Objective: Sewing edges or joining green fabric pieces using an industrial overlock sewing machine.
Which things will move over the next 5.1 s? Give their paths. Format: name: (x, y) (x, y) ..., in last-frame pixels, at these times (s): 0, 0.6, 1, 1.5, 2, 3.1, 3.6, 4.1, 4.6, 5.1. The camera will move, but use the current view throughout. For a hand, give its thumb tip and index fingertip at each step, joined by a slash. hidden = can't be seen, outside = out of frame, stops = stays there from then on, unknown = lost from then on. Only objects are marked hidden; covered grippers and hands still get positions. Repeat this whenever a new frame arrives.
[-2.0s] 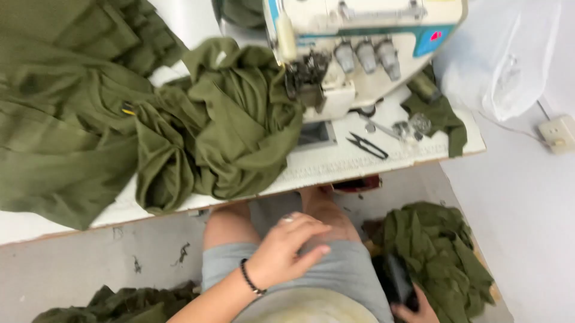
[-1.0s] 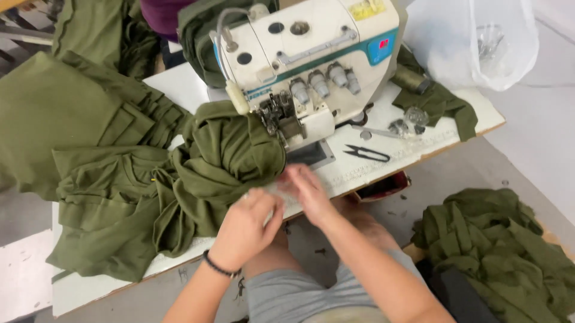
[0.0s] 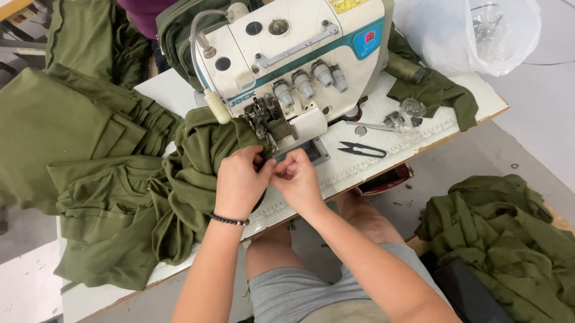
olive green garment: (193, 184) (193, 184) (195, 186) (188, 185) (186, 182) (203, 185) (209, 186) (210, 188) (204, 189) (201, 189)
left hand: (267, 161)/(261, 151) (262, 153)/(258, 146) (249, 144)/(257, 143) (258, 147)/(260, 144) (257, 144)/(263, 143) (257, 144)/(256, 141) (257, 143)/(257, 141) (259, 143)/(259, 142) (258, 148)/(254, 145) (253, 147)/(255, 144)
right hand: (265, 174)/(285, 164) (269, 181)/(284, 165) (266, 177)/(288, 152) (269, 183)/(287, 147) (267, 189)/(285, 148) (241, 205)/(245, 178) (236, 217)/(234, 193) (249, 196)/(255, 178) (259, 152)/(259, 134) (268, 147)/(266, 143)

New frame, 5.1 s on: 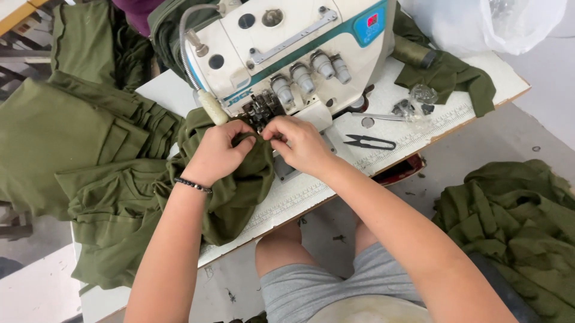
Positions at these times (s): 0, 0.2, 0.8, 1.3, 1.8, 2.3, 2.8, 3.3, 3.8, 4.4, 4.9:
olive green garment: (202, 187) (199, 186) (194, 183) (200, 183) (200, 184) (192, 185) stops
left hand: (253, 141)/(256, 138) (248, 136)/(253, 132) (259, 142)/(261, 138) (255, 140)/(262, 135) (256, 143)/(262, 137) (262, 151)/(264, 145) (274, 162)/(268, 149) (264, 152)/(269, 148) stops
right hand: (269, 140)/(266, 137) (271, 142)/(265, 143) (275, 162)/(289, 156) (272, 164)/(292, 139) (272, 163)/(290, 134) (272, 166)/(284, 135) (283, 170)/(281, 163) (280, 164)/(277, 167) (281, 169)/(279, 167) (282, 171)/(279, 165) (283, 176)/(291, 173)

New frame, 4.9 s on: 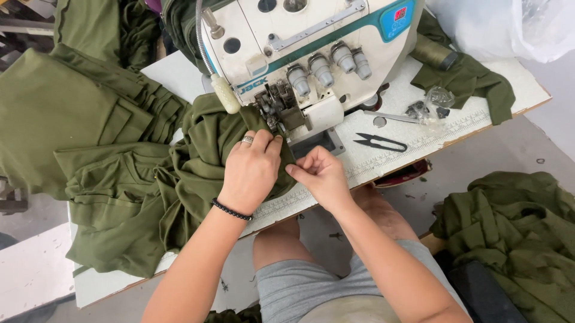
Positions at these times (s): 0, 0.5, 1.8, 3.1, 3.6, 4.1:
olive green garment: (196, 174) (196, 173) (201, 178) (182, 183) (201, 179) (180, 193)
left hand: (274, 147)/(278, 139) (274, 144)/(278, 136) (280, 189)/(275, 186) (270, 158)/(269, 153) (213, 92)/(220, 94) (132, 240)/(125, 227)
right hand: (290, 170)/(299, 168) (291, 163)/(290, 156) (283, 157)/(284, 154) (284, 139)/(301, 134) (286, 145)/(285, 140) (288, 147)/(284, 141)

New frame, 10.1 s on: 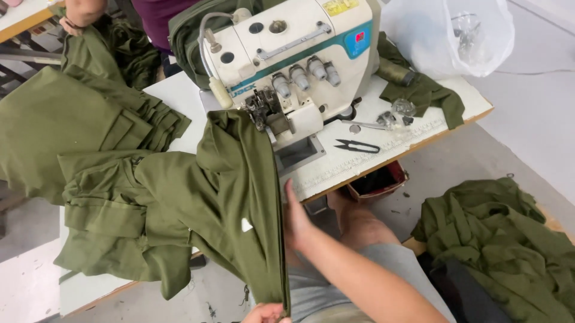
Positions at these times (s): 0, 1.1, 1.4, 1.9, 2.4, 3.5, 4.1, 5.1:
olive green garment: (211, 197) (213, 208) (211, 207) (212, 209) (215, 205) (215, 204) (205, 192) (196, 188)
left hand: (291, 314)/(282, 308) (297, 311)/(294, 310) (295, 312)/(292, 308) (303, 309)/(300, 298) (305, 299)/(301, 288) (305, 309)/(309, 317) (294, 256)/(293, 248) (272, 191)/(270, 197)
right hand: (299, 173)/(270, 187) (296, 248)/(304, 235) (295, 262)/(305, 246) (304, 268)/(318, 260) (305, 267)/(322, 255) (285, 187)/(293, 195) (274, 155)/(290, 156) (282, 152)/(280, 154)

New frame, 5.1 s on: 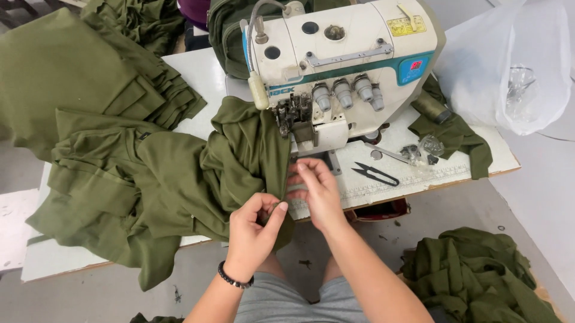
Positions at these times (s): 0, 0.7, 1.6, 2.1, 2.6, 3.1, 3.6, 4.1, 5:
olive green garment: (202, 184) (202, 182) (204, 177) (204, 176) (191, 166) (175, 170) (160, 177) (192, 195) (132, 316)
black thread snips: (376, 174) (376, 174) (376, 174) (376, 174) (376, 174) (361, 164) (252, 128) (340, 190) hidden
left hand: (283, 207)/(279, 212) (294, 216)/(287, 221) (289, 203)/(290, 205) (287, 181)/(288, 184) (269, 159)/(278, 141) (245, 132)/(255, 121) (214, 161)/(230, 141) (255, 203)/(264, 172) outside
right hand: (300, 166)/(297, 166) (289, 159)/(305, 154) (288, 162)/(305, 153) (291, 157)/(308, 150) (302, 156)/(315, 154) (350, 165)/(353, 157) (261, 124)/(273, 122) (265, 232)/(275, 188) (325, 224)/(324, 202)

